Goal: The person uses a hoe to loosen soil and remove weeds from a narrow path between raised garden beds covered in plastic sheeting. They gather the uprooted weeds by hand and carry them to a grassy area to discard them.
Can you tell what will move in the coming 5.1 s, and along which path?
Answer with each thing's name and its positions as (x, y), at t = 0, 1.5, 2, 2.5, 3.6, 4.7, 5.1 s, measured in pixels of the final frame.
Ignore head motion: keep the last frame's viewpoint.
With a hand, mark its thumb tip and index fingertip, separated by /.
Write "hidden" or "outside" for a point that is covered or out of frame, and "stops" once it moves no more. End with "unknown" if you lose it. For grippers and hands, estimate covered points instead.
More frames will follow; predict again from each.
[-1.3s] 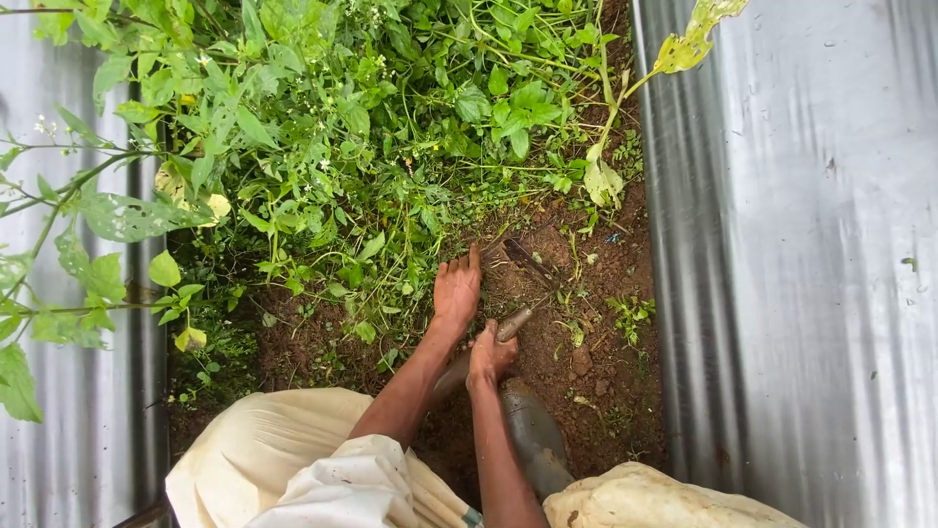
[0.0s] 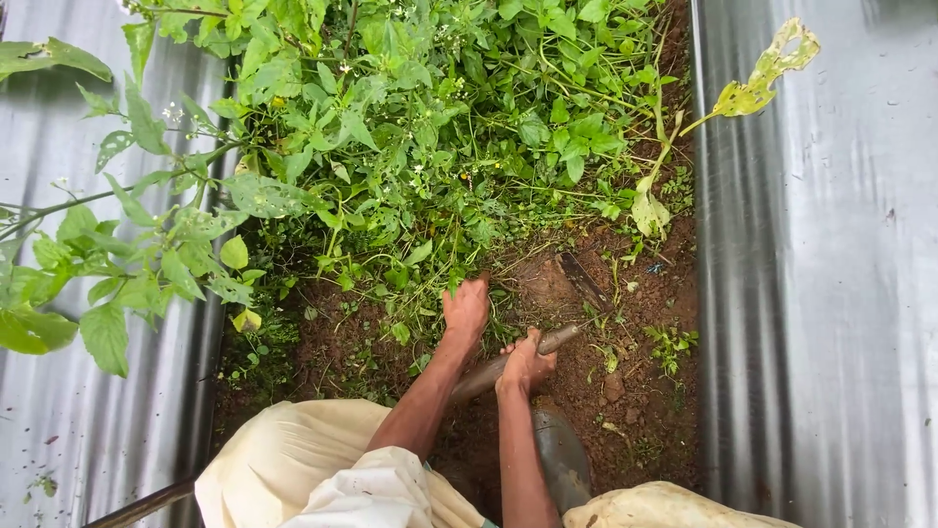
small hand hoe with wooden handle: (548, 342) (501, 335) (520, 339) (506, 480) hidden hidden hidden
left hand: (482, 294)/(477, 296) (500, 268)/(493, 248) (463, 305)/(444, 272) (332, 469)/(276, 355) unknown
right hand: (532, 331)/(532, 335) (485, 329)/(484, 337) (502, 334)/(506, 342) (439, 516)/(549, 440) unknown

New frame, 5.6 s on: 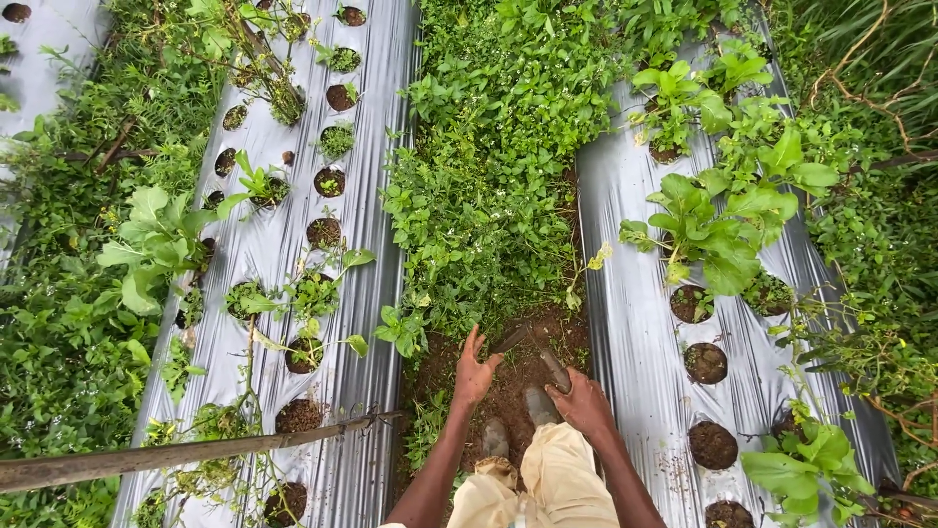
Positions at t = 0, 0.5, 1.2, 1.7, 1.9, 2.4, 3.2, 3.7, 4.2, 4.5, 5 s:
small hand hoe with wooden handle: (561, 377) (553, 379) (546, 381) (556, 377) (569, 370) (553, 389) (559, 395) (586, 382) (560, 399) (557, 397) (582, 396)
left hand: (501, 355)/(474, 323) (506, 362)/(492, 321) (484, 364)/(483, 358) (476, 370)/(476, 366) (472, 374)/(471, 356) (501, 356)/(503, 350) (483, 375)/(482, 367) (475, 381)/(477, 366) (493, 364)/(497, 350) (491, 374)/(497, 363) (474, 393)/(476, 391)
right hand: (545, 390)/(558, 378) (543, 395)/(552, 395) (532, 405)/(548, 406) (536, 397)/(555, 401) (546, 383)/(562, 390) (535, 409)/(552, 411) (537, 411)/(557, 416) (560, 393)/(573, 398) (538, 414)/(554, 416) (541, 413)/(560, 415) (558, 400)/(568, 408)

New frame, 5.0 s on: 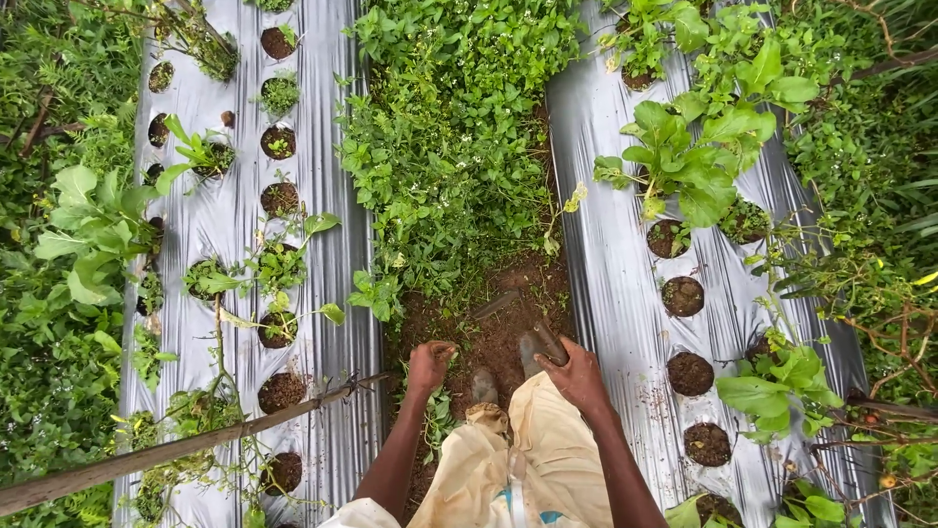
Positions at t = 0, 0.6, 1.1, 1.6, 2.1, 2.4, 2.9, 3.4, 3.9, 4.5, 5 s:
small hand hoe with wooden handle: (555, 349) (590, 300) (591, 272) (531, 298) (537, 275) (530, 274) (534, 278) (539, 282) (539, 278) (534, 279) (526, 281)
left hand: (451, 354)/(453, 351) (465, 362)/(457, 357) (497, 347)/(487, 338) (498, 315)/(498, 308) (520, 255)/(525, 242) (522, 260)/(523, 249) (515, 257)/(519, 258) (512, 262)/(519, 262) (510, 274)/(513, 266) (522, 262)/(522, 252) (510, 266)/(516, 264)
right hand: (532, 355)/(543, 362) (577, 305)/(587, 309) (577, 273)/(586, 281) (520, 296)/(524, 302) (530, 269)/(531, 272) (521, 273)/(526, 276) (527, 275)/(531, 276) (533, 277)/(533, 279) (532, 274)/(533, 276) (527, 277)/(529, 280) (518, 281)/(519, 284)

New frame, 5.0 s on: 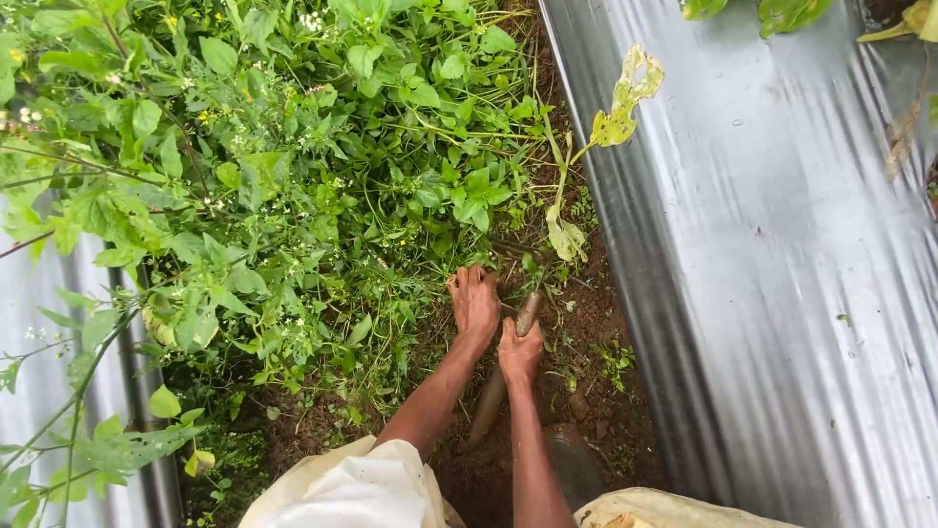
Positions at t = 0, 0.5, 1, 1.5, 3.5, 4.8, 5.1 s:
small hand hoe with wooden handle: (525, 318) (515, 332) (473, 363) (496, 322) (475, 357) (494, 342) (516, 333)
left hand: (485, 294)/(496, 288) (468, 310)/(474, 312) (371, 356)/(372, 371) (466, 343)/(459, 329) (436, 342)/(434, 311) (481, 327)/(486, 303) (449, 287)/(456, 255)
right hand: (508, 322)/(512, 326) (495, 338)/(504, 341) (454, 360)/(455, 366) (479, 328)/(484, 331) (461, 356)/(461, 361) (480, 343)/(479, 351) (496, 333)/(497, 339)

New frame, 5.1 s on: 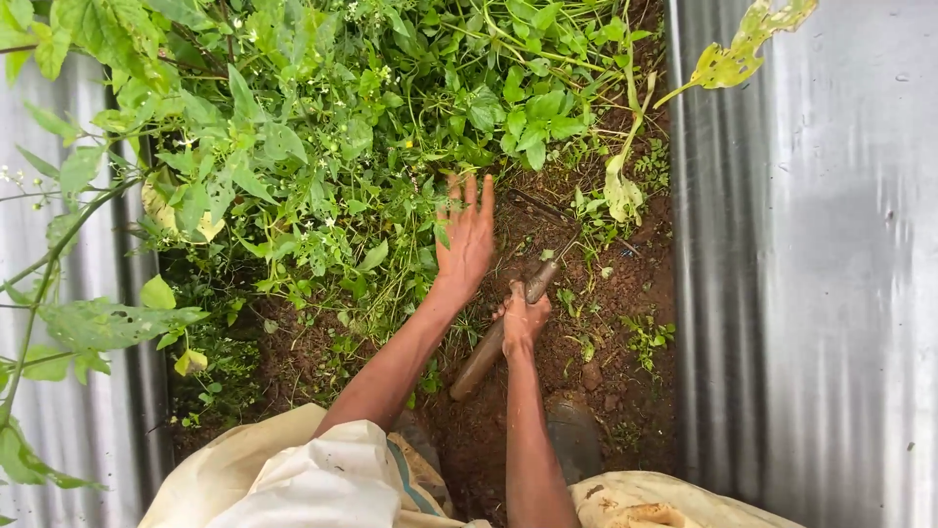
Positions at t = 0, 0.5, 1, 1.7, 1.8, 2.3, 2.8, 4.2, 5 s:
small hand hoe with wooden handle: (536, 287) (504, 258) (483, 263) (467, 275) (478, 278) (479, 266) (492, 272) (497, 296) (488, 316)
left hand: (479, 224)/(493, 190) (412, 252)/(418, 243) (422, 269)/(428, 271) (423, 279)/(430, 285) (424, 279)/(434, 286) (443, 290)/(448, 290) (436, 293)/(443, 284) (440, 286)/(427, 266) (416, 299)/(421, 292)
right hand: (516, 284)/(515, 290) (483, 260)/(486, 266) (463, 269)/(468, 268) (459, 267)/(463, 273) (460, 280)/(466, 284) (464, 277)/(467, 279) (474, 278)/(476, 283) (480, 302)/(485, 304) (474, 315)/(478, 319)

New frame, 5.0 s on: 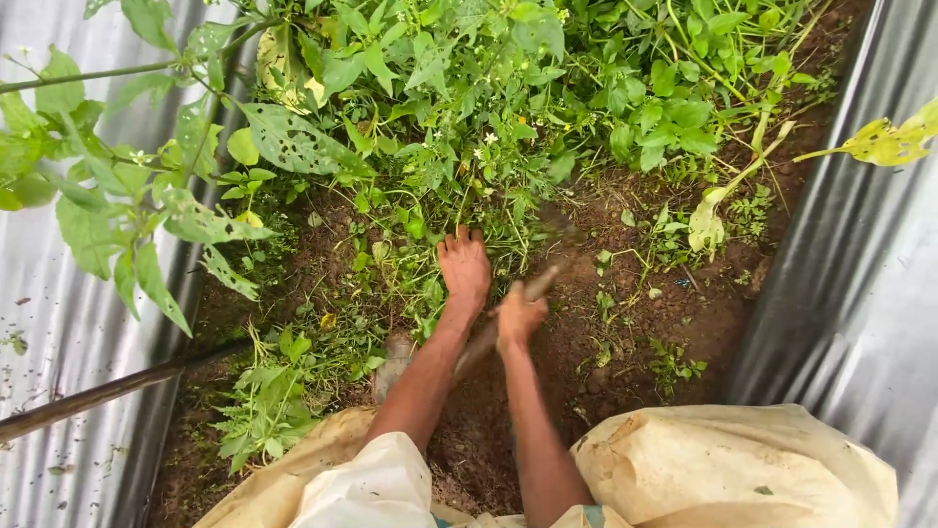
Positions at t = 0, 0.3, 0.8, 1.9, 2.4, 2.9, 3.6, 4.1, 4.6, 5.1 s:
small hand hoe with wooden handle: (532, 290) (534, 290) (507, 282) (516, 248) (531, 254) (533, 251) (482, 244) (497, 252) (500, 263) (500, 268)
left hand: (468, 248)/(475, 243) (458, 255)/(464, 244) (489, 216)/(467, 224) (453, 224)/(445, 213) (458, 245)/(460, 228) (452, 230)/(452, 225) (455, 247)/(452, 246) (443, 239)/(451, 239) (441, 247)/(452, 251) (459, 258)/(461, 262)
right hand: (520, 284)/(521, 289) (515, 285)/(515, 288) (487, 283)/(487, 289) (498, 257)/(504, 259) (513, 255)/(516, 258) (509, 254)/(513, 253) (476, 247)/(485, 242) (481, 261)/(485, 265) (484, 273)/(488, 275) (486, 280)/(491, 278)

